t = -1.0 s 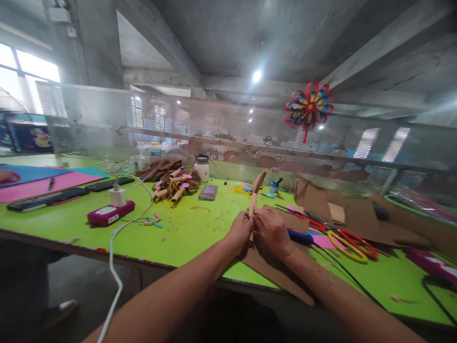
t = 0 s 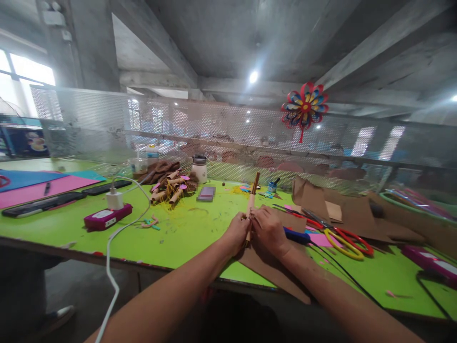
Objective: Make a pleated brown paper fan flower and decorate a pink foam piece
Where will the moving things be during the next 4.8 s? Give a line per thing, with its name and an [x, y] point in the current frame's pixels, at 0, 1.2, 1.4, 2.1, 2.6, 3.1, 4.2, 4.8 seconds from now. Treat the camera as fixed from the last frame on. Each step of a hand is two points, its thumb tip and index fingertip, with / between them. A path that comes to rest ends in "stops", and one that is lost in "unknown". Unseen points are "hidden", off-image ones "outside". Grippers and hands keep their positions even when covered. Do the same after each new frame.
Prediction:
blue hot glue gun: [293, 235] [293, 235] [293, 235] [293, 235] [293, 235] [282, 230] [281, 206] [284, 206]
left hand: [254, 220]/[251, 219] [252, 210]/[251, 215] [254, 211]/[254, 216] [253, 208]/[252, 212] [252, 208]/[249, 213] [250, 207]/[251, 212] stops
right hand: [253, 218]/[249, 216] [269, 205]/[267, 210] [270, 205]/[266, 200] [271, 201]/[269, 209] [271, 208]/[273, 214] [290, 240]/[284, 233] [279, 207]/[273, 218] [280, 206]/[276, 219]

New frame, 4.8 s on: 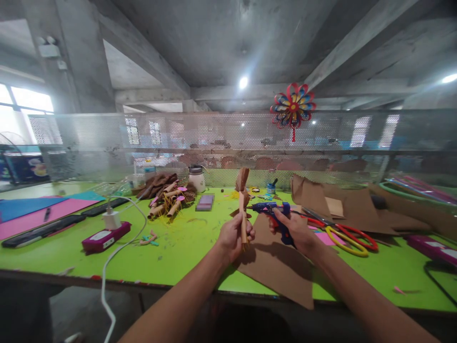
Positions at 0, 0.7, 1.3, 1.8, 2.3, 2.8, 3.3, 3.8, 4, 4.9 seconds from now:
brown pleated paper fan flower with tube stem: [243, 205] [242, 205] [240, 205] [248, 206] [253, 207] [249, 207] [248, 205] [247, 205] [247, 205] [241, 201]
blue hot glue gun: [275, 212] [275, 211] [273, 217] [281, 229] stops
left hand: [243, 213]/[247, 218] [242, 213]/[247, 218] [241, 213]/[247, 218] [251, 215]/[252, 222] [256, 218]/[256, 224] [254, 215]/[253, 221] [252, 216]/[252, 220] [253, 216]/[251, 220] [252, 216]/[251, 219] [242, 211]/[243, 215]
right hand: [274, 211]/[273, 224] [275, 212]/[273, 223] [270, 223]/[269, 215] [274, 215]/[270, 212] [263, 207]/[267, 207] [263, 212]/[266, 214] [257, 217]/[253, 217] [256, 219]/[250, 219] [255, 219]/[250, 218] [261, 218]/[263, 228]

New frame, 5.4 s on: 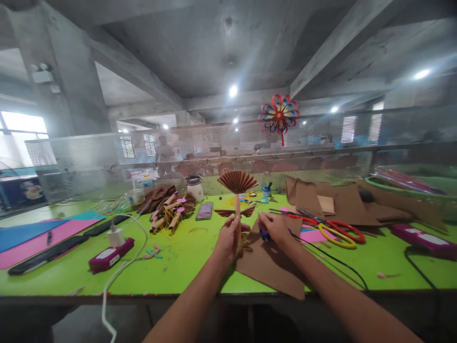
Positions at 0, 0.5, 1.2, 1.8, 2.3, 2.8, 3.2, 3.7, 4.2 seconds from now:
brown pleated paper fan flower with tube stem: [238, 208] [237, 203] [233, 205] [208, 202] [225, 224] [224, 232] stops
left hand: [240, 217]/[240, 220] [241, 217]/[242, 217] [235, 214]/[238, 217] [205, 211]/[210, 212] [221, 234]/[222, 236] [219, 234]/[212, 238] [221, 232]/[214, 236] [252, 234]/[251, 238] unknown
right hand: [259, 214]/[262, 227] [241, 240]/[242, 249] [241, 250]/[243, 254] [255, 253]/[252, 264] [244, 254]/[248, 264] [243, 256]/[247, 265] [242, 257]/[246, 264] [243, 255]/[248, 264] [263, 229]/[266, 236]

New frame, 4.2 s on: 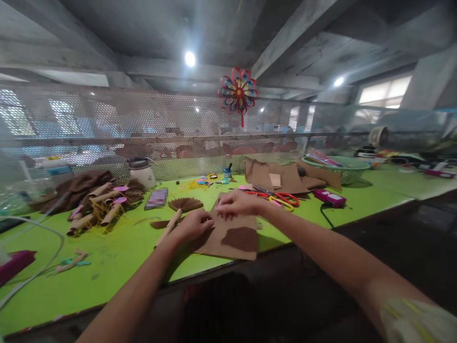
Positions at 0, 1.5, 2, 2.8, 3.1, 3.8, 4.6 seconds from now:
small pink foam piece: [264, 210] [264, 210] [264, 210] [262, 210] [262, 208] [259, 202] [206, 202]
right hand: [219, 211]/[222, 217] [243, 198]/[245, 194] [234, 198]/[234, 196] [267, 206]/[255, 204] [270, 210]/[266, 209] [258, 202]/[265, 205] [217, 217]/[204, 204]

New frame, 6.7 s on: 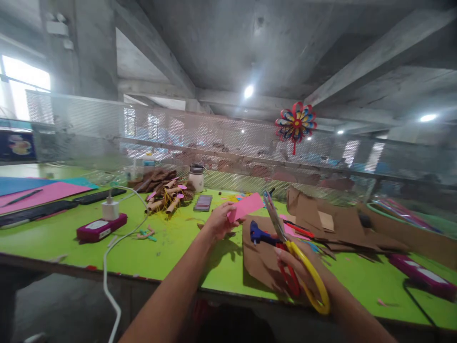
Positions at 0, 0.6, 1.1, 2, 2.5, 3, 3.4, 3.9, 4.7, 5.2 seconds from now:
small pink foam piece: [246, 207] [243, 208] [243, 210] [238, 201] [219, 189] [235, 189] [231, 196] [254, 239] [244, 193] [250, 198]
large scissors with yellow and red handles: [285, 242] [287, 238] [296, 241] [288, 244] [267, 235] [256, 229] [275, 228] [277, 216] [282, 215] [268, 238]
left hand: [239, 208]/[238, 206] [239, 210]/[235, 206] [238, 211]/[235, 208] [233, 206]/[230, 204] [214, 195]/[212, 195] [226, 195]/[224, 197] [227, 195]/[222, 193] [259, 229]/[261, 224] [239, 201]/[237, 198] [243, 203]/[240, 201]
right hand: [276, 249]/[273, 246] [271, 245]/[269, 236] [277, 246]/[273, 235] [275, 252]/[271, 236] [257, 247]/[258, 247] [244, 235]/[250, 244] [263, 229]/[263, 235] [263, 224]/[263, 211] [269, 217]/[270, 214] [259, 239]/[261, 246]

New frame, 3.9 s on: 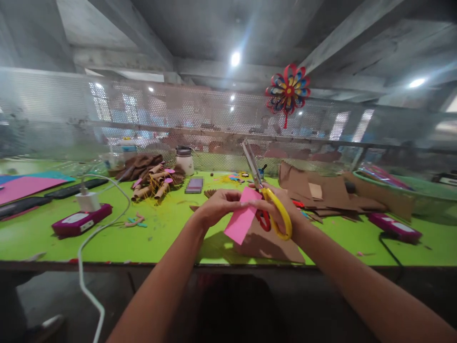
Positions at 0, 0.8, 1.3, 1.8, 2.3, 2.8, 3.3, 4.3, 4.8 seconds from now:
small pink foam piece: [243, 215] [231, 171] [237, 175] [240, 177] [242, 180] stops
large scissors with yellow and red handles: [264, 191] [272, 190] [261, 215] stops
left hand: [248, 205]/[250, 200] [226, 180]/[224, 177] [230, 182]/[227, 180] [233, 186]/[231, 183] stops
right hand: [252, 200]/[251, 187] [257, 193]/[259, 190] [248, 215]/[251, 222] [250, 217]/[249, 221] [251, 217]/[250, 224] [252, 216]/[249, 219] [251, 216]/[251, 225] [250, 215]/[253, 229] [249, 215]/[255, 232]

